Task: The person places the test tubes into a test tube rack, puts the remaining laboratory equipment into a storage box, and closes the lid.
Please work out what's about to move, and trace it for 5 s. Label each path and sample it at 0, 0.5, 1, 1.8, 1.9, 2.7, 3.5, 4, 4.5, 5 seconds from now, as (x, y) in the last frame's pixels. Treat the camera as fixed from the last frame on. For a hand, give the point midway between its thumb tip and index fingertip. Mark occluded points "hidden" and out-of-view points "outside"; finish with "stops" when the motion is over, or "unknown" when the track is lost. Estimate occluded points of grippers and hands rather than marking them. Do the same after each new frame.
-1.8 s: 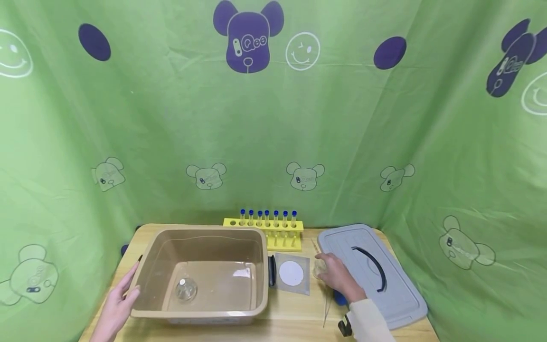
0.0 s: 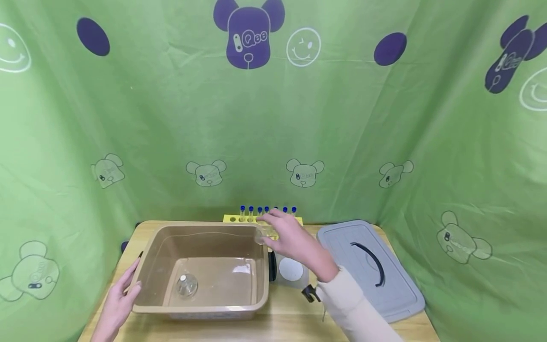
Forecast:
small glass beaker: (264, 234) (220, 233) (207, 251) hidden hidden hidden (213, 294) stops
right hand: (272, 229) (229, 234) (220, 253) (220, 284) (221, 286) (222, 289) (245, 225) (301, 220) (313, 248) (307, 260)

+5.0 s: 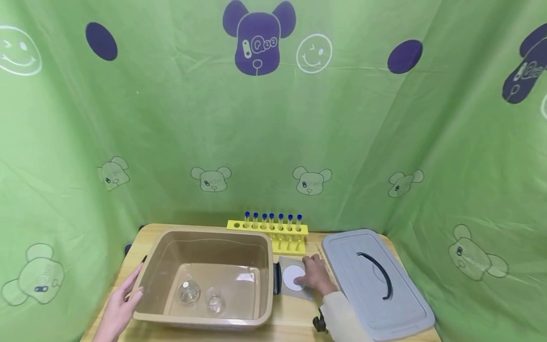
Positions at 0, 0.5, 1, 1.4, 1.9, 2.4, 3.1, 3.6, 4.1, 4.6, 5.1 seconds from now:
wire gauze with white center: (294, 277) (296, 282) (300, 287) (306, 277) (306, 253) (262, 226) (211, 247) (204, 262) (205, 268) stops
right hand: (312, 269) (315, 275) (324, 276) (330, 269) (330, 244) (288, 218) (233, 232) (227, 249) (228, 257) stops

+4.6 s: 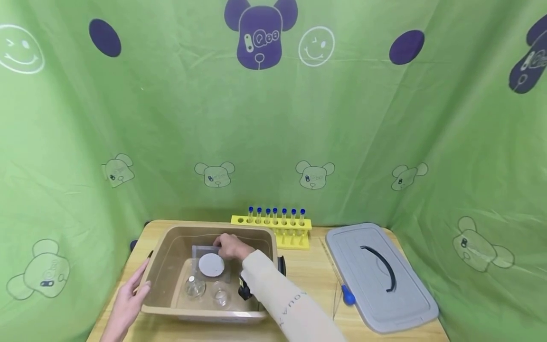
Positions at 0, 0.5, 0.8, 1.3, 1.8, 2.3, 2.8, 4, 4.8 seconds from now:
glass pipette with blue bulb: (338, 271) (338, 271) (338, 271) (338, 271) (338, 271) (348, 277) (347, 275) (340, 238) (227, 248)
right hand: (232, 249) (231, 250) (228, 248) (260, 229) (325, 233) (350, 265) (355, 279) (339, 236) (250, 249)

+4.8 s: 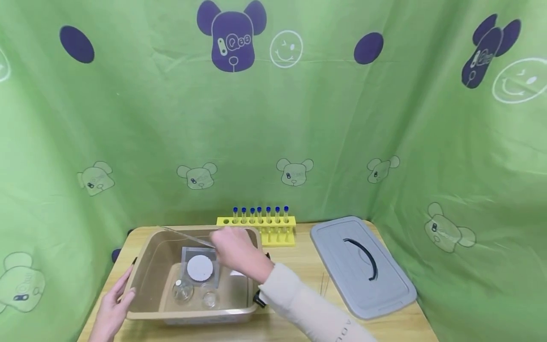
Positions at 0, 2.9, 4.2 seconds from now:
glass pipette with blue bulb: (201, 241) (218, 279) (269, 285)
right hand: (234, 248) (239, 268) (324, 266)

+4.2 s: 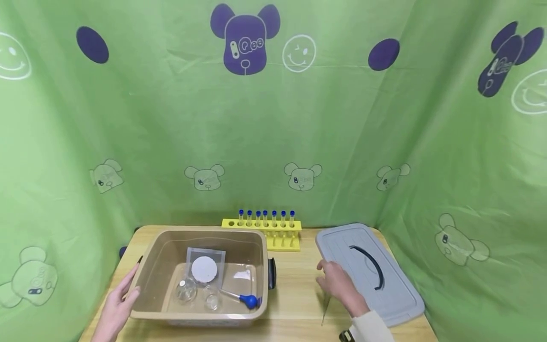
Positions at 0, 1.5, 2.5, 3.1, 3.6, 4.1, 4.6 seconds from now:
metal tweezers: (326, 305) (325, 278) (307, 234) (257, 241) (248, 259) (245, 267) (253, 274)
tan plastic storage box: (203, 276) (213, 278) (259, 275) (270, 274) stops
left hand: (154, 272) (164, 275) (210, 271) (221, 270) stops
right hand: (330, 273) (338, 277) (316, 231) (278, 248) (273, 262) (268, 271) (268, 264)

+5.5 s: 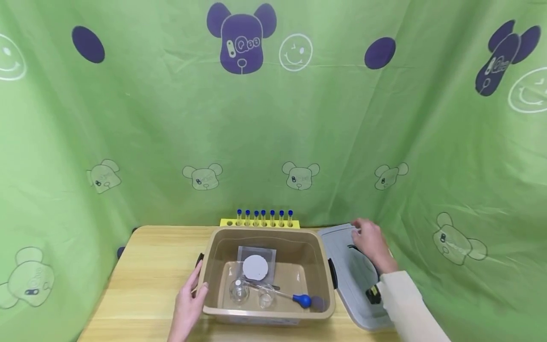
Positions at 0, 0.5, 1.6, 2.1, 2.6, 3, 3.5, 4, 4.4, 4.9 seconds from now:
gray lid with black handle: (368, 273) (368, 273) (367, 272) (368, 274) (365, 270) (372, 260) (357, 246) (308, 247) (281, 259) (269, 270)
right hand: (364, 227) (387, 259) (386, 261) (386, 262) (396, 258) (400, 244) (384, 221) (336, 219) (309, 229) (288, 242)

